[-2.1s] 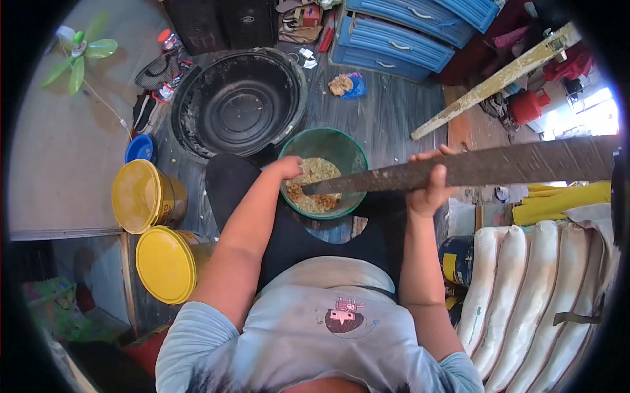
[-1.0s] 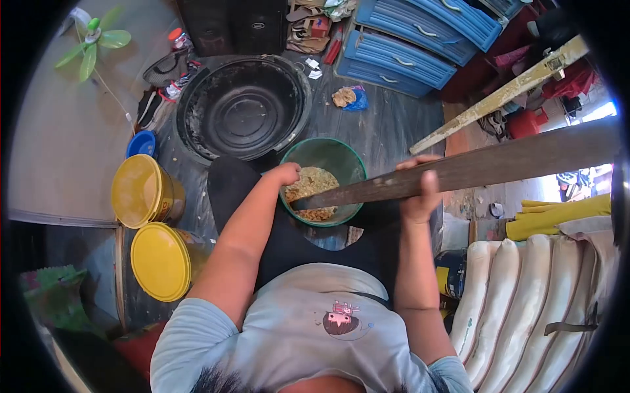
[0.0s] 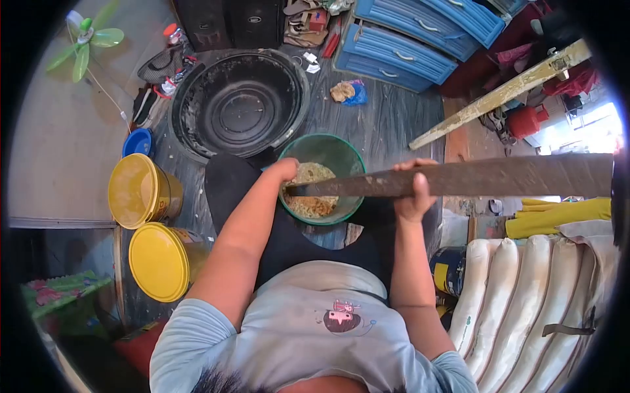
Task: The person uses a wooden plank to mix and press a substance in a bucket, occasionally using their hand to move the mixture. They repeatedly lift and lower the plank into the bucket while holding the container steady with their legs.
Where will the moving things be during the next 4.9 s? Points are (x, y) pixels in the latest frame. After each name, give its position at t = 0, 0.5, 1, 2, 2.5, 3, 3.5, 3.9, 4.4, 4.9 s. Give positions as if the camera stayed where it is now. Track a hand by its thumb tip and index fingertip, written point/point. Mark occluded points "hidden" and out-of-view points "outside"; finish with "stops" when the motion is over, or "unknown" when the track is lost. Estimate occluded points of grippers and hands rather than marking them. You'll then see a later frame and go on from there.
long brown wooden plank: (458, 179) (497, 157) (463, 164) (452, 138) (488, 145) (447, 122) (479, 174) (483, 149) (466, 181) (492, 164)

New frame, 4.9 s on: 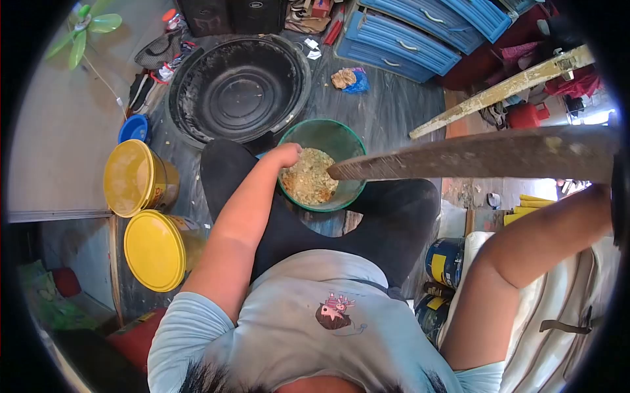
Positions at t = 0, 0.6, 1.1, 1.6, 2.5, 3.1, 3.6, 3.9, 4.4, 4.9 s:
long brown wooden plank: (502, 154) (469, 153) (497, 166) (471, 155) (472, 126) (512, 177) (461, 158) (478, 172) (500, 150) (476, 170)
left hand: (294, 160)/(301, 153) (290, 159)/(298, 153) (294, 158)/(301, 155) (294, 163)/(298, 158) (294, 160)/(298, 155) (291, 162)/(298, 158) (298, 162)/(297, 154) (301, 161)/(299, 152) (309, 159)/(306, 150) (308, 159)/(306, 152)

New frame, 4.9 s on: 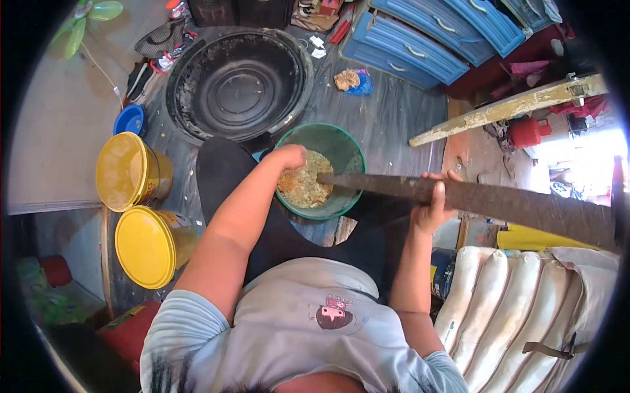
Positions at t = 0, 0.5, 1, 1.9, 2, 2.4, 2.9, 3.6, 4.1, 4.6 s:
long brown wooden plank: (477, 198) (501, 168) (465, 173) (487, 131) (498, 113) (394, 63) (185, 166) (288, 67) (401, 87) (293, 96)
left hand: (305, 165)/(303, 157) (307, 166)/(305, 153) (306, 169)/(304, 156) (339, 173)/(335, 144) (367, 177)/(361, 133) (402, 140)/(385, 107) (239, 162)/(206, 114) (358, 143)/(340, 111) unknown

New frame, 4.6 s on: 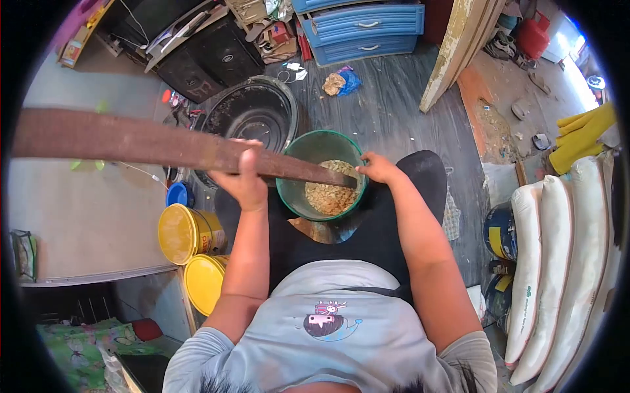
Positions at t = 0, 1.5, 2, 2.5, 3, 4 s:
long brown wooden plank: (177, 147) (138, 183) (179, 104) (153, 143) (181, 125) (182, 126)

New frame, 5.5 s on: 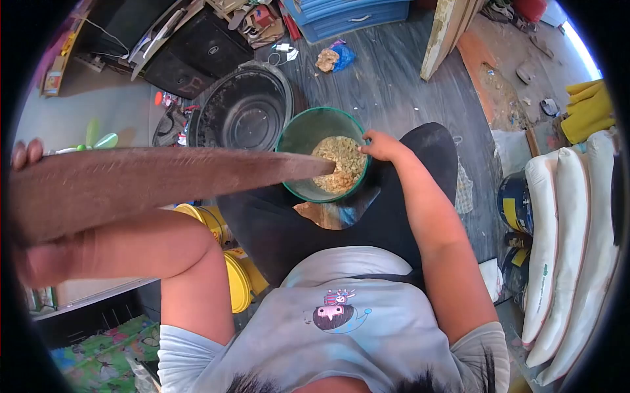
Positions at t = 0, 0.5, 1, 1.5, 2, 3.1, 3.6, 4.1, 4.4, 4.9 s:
long brown wooden plank: (143, 180) (170, 184) (152, 183) (181, 213) (163, 184) (144, 208) (140, 195) (146, 136) (132, 202) (156, 145)
green plastic bucket: (322, 154) (324, 154) (323, 154) (325, 153) (324, 153) (328, 155) (331, 163) (328, 165) stops
right hand: (360, 151)/(366, 138) (361, 151)/(366, 139) (361, 151)/(366, 139) (360, 151)/(366, 137) (360, 150)/(366, 137) (360, 195)/(358, 190) (364, 207)/(360, 201) (348, 190)/(348, 182) (347, 179)/(348, 171) (347, 175)/(345, 163)

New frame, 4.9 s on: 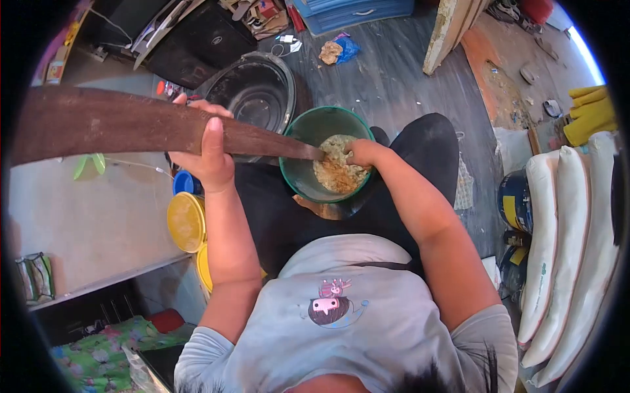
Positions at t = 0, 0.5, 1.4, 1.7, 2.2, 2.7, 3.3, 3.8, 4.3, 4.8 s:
long brown wooden plank: (157, 126) (140, 190) (346, 11) (326, 93) (307, 62) (301, 107) (340, 104) (261, 84) (380, 50) (298, 83)
green plastic bucket: (327, 155) (328, 154) (295, 169) (315, 158) (321, 155) stops
left hand: (216, 118)/(181, 96) (39, 225)/(30, 163) (294, 121)/(297, 89) (282, 140)/(272, 130) (291, 141)/(287, 136) (290, 142)/(287, 133) (289, 143)/(286, 134) (289, 147)/(286, 133) stops
right hand: (347, 165)/(346, 153) (346, 163)/(347, 151) (275, 105)/(296, 30) (403, 72)/outside (287, 87)/(304, 58) (283, 111)/(302, 53) (299, 141)/(308, 110) unknown

